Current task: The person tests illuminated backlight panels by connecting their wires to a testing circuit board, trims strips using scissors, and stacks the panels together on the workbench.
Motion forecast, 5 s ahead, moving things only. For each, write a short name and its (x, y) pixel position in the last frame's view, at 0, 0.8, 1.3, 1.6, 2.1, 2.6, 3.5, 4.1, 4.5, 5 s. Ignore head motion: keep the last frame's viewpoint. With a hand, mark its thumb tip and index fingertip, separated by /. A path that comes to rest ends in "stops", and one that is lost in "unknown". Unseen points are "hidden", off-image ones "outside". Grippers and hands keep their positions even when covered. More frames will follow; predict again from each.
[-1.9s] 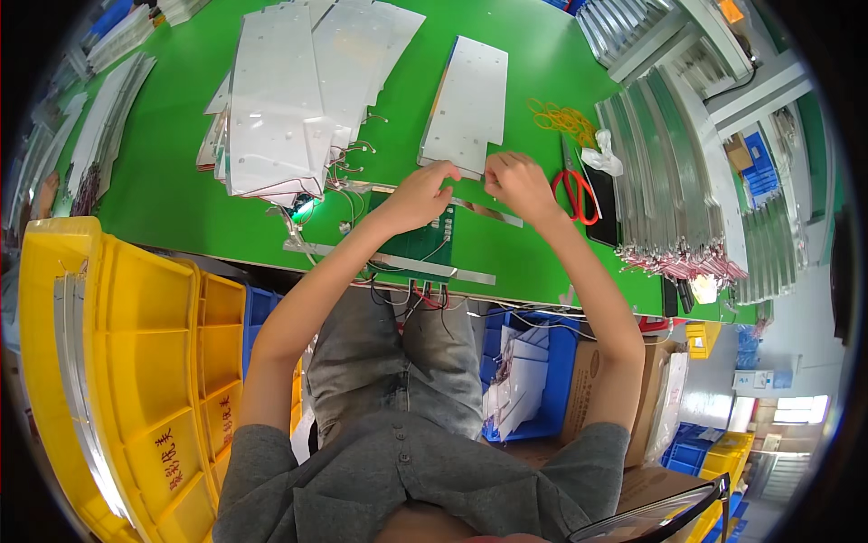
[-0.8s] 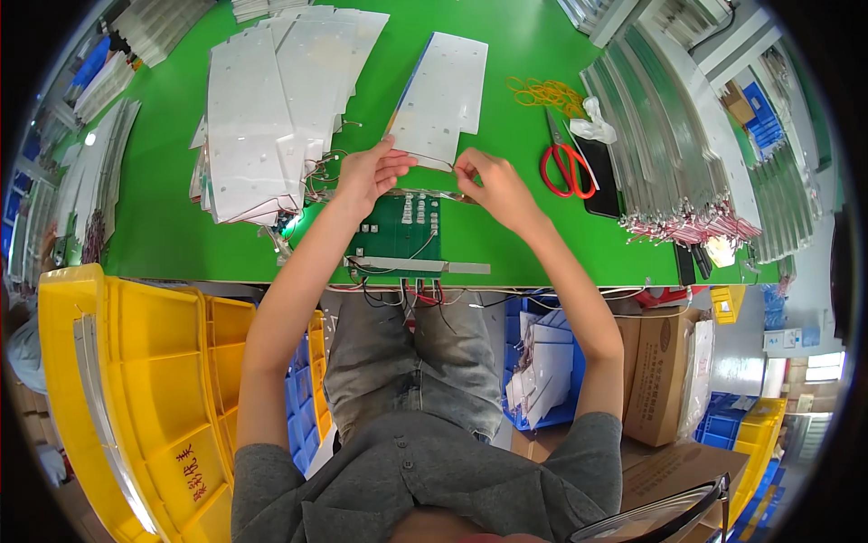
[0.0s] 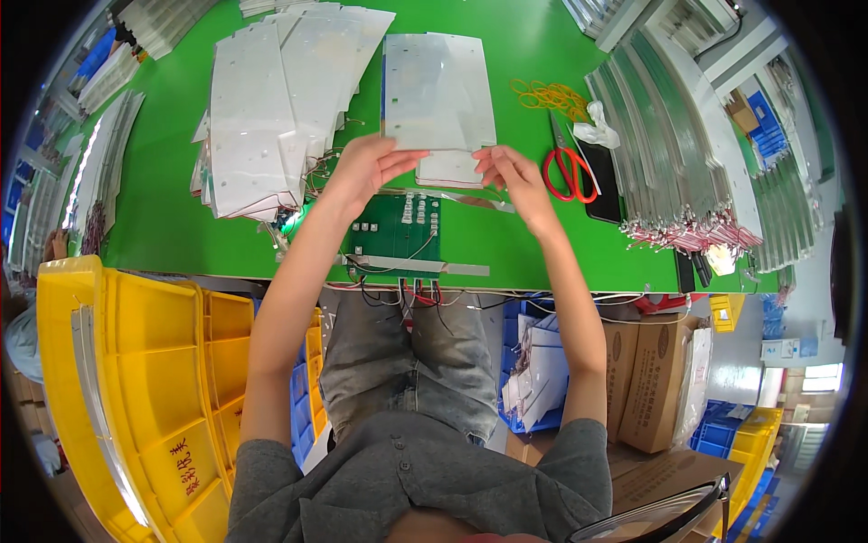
white keyboard backlight panel with wire: (431, 90) (425, 110) (444, 122) (442, 121) (436, 121) (436, 122) (430, 116) (459, 105) (466, 93) (456, 88)
left hand: (393, 136)/(410, 137) (381, 168)/(390, 157) (398, 171)/(410, 163) (386, 194)/(382, 176) (337, 242)/(337, 224) (317, 251)/(313, 230) (328, 252)/(324, 235) stops
right hand: (492, 152)/(484, 160) (454, 205)/(451, 222) (445, 236)/(446, 240) (440, 212)/(444, 201) (440, 217)/(445, 210) (448, 220)/(450, 215) (447, 153)/(446, 155) (476, 165)/(473, 176) (478, 166)/(470, 181) (471, 171)/(465, 185)

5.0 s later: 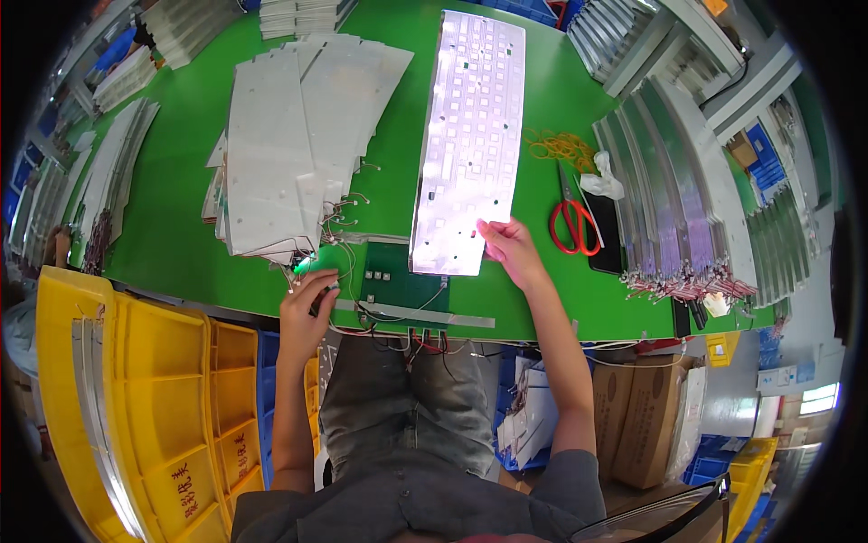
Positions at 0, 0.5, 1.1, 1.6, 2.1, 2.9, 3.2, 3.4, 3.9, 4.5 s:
white keyboard backlight panel with wire: (471, 138) (471, 139) (468, 153) (473, 150) (463, 151) (455, 151) (457, 152) (457, 147) (459, 143) (482, 117)
left hand: (336, 292)/(334, 279) (379, 265)/(380, 246) (415, 238)/(409, 213) (417, 245)/(408, 249) (421, 216)/(415, 227) (412, 161)/(411, 180) (414, 165)/(411, 190) (401, 139)/(415, 160) (415, 118)/(401, 148) (441, 77)/(432, 89)

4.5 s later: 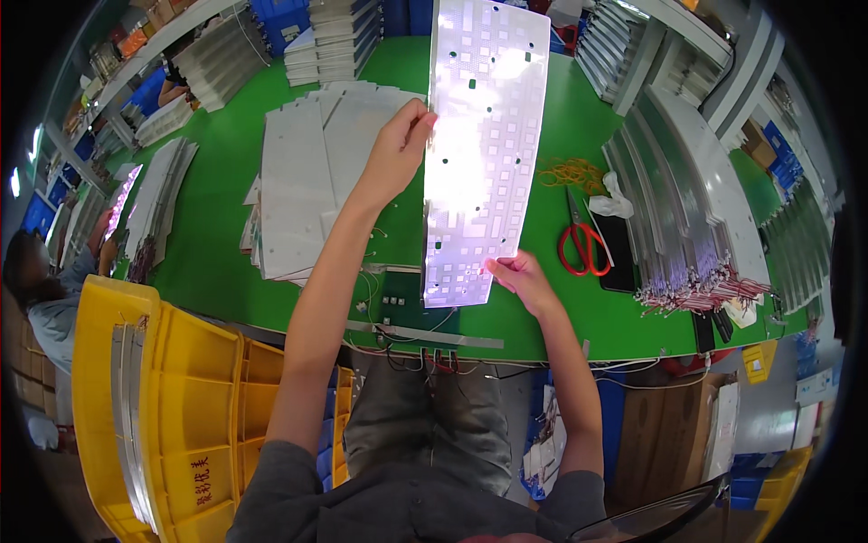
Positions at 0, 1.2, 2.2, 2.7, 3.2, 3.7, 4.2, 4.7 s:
white keyboard backlight panel with wire: (483, 152) (481, 147) (458, 208) (458, 208) (458, 208) (448, 207) (377, 225) (306, 188)
left hand: (433, 120)/(427, 132) (431, 3)/(429, 31) (359, 310)/(358, 295) (366, 313)/(363, 302) (362, 307)/(359, 298) (369, 315)/(364, 299) (320, 267)/(330, 251) (296, 283)/(306, 254)
right hand: (487, 259)/(482, 269) (486, 271)/(479, 270) (498, 288)/(504, 279) (503, 287)/(504, 286) (472, 300)/(478, 286) (464, 292)/(468, 283) (496, 287)/(492, 273) (510, 261)/(515, 261)

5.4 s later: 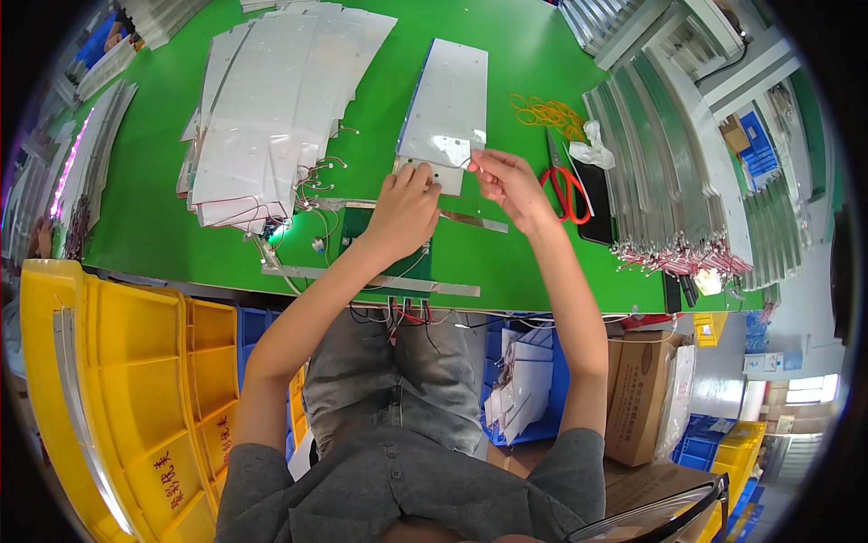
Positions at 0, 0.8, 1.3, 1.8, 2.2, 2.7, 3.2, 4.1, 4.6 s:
white keyboard backlight panel with wire: (445, 105) (436, 127) stops
left hand: (429, 210)/(433, 192) (388, 277)/(408, 264) (318, 252)/(322, 231) (325, 259)/(326, 239) (323, 257)/(325, 237) (324, 254)/(322, 238) (322, 266)/(320, 253) (474, 423)/(471, 427) (473, 415)/(472, 420)
right hand: (475, 155)/(472, 172) (441, 222)/(443, 226) (433, 229)/(440, 226) (428, 233)/(438, 232) (427, 232)/(437, 231) (429, 234)/(436, 231) (436, 241)/(441, 239) (307, 496)/(312, 487) (306, 499)/(310, 488)

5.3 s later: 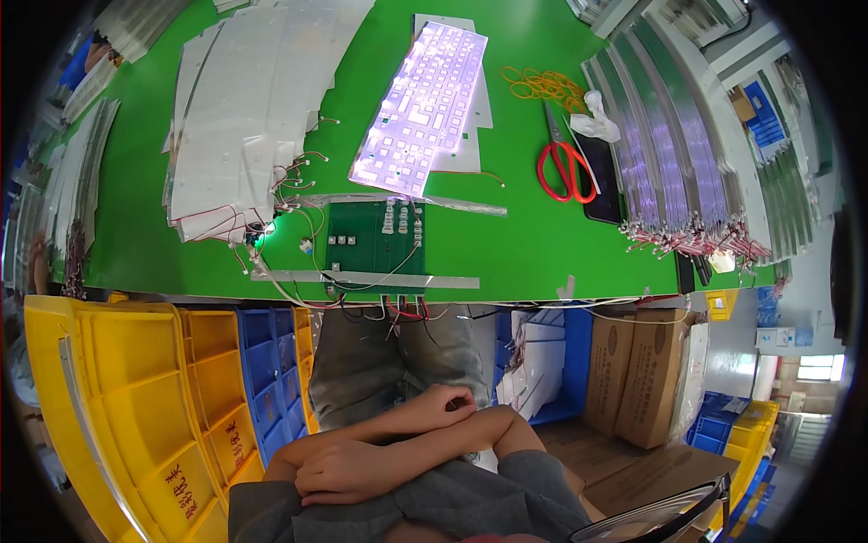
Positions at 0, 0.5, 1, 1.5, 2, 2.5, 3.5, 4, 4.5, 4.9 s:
left hand: (475, 410)/(473, 408) (478, 405)/(483, 385) (473, 444)/(487, 421) (489, 428)/(508, 393) (486, 433)/(499, 404) (482, 438)/(487, 427) (359, 142)/(363, 141) (381, 181)/(380, 199) (361, 151)/(373, 166) (367, 144)/(367, 163)
right hand: (310, 502)/(314, 492) (311, 514)/(302, 499) (343, 521)/(333, 506) (351, 521)/(341, 505) (354, 519)/(346, 506) (354, 520)/(346, 507) (446, 172)/(446, 156) (443, 175)/(437, 159) (441, 186)/(440, 173) (436, 196)/(433, 178)

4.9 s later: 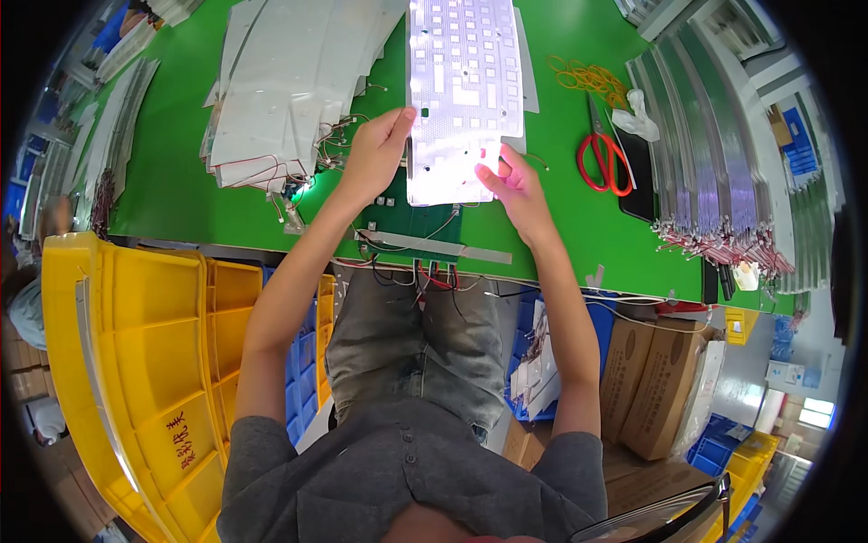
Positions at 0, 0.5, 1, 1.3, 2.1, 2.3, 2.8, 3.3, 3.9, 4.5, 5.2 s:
white keyboard backlight panel with wire: (462, 84) (468, 76) (459, 71) (460, 70) (456, 55) (463, 53) (461, 43) (460, 39) (460, 2) outside (467, 9)
left hand: (413, 111)/(411, 130) (423, 123)/(403, 157) (406, 69)/(406, 98) (402, 78)/(401, 95) (387, 28)/(387, 58) (396, 36)/(391, 61) outside/(386, 10) outside outside unknown
right hand: (477, 169)/(475, 152) (476, 170)/(472, 151) (473, 175)/(468, 150) (469, 178)/(468, 153) (464, 180)/(482, 180) (462, 189)/(474, 190) (457, 195)/(473, 200) (455, 198)/(476, 204) (456, 199)/(482, 205) unknown

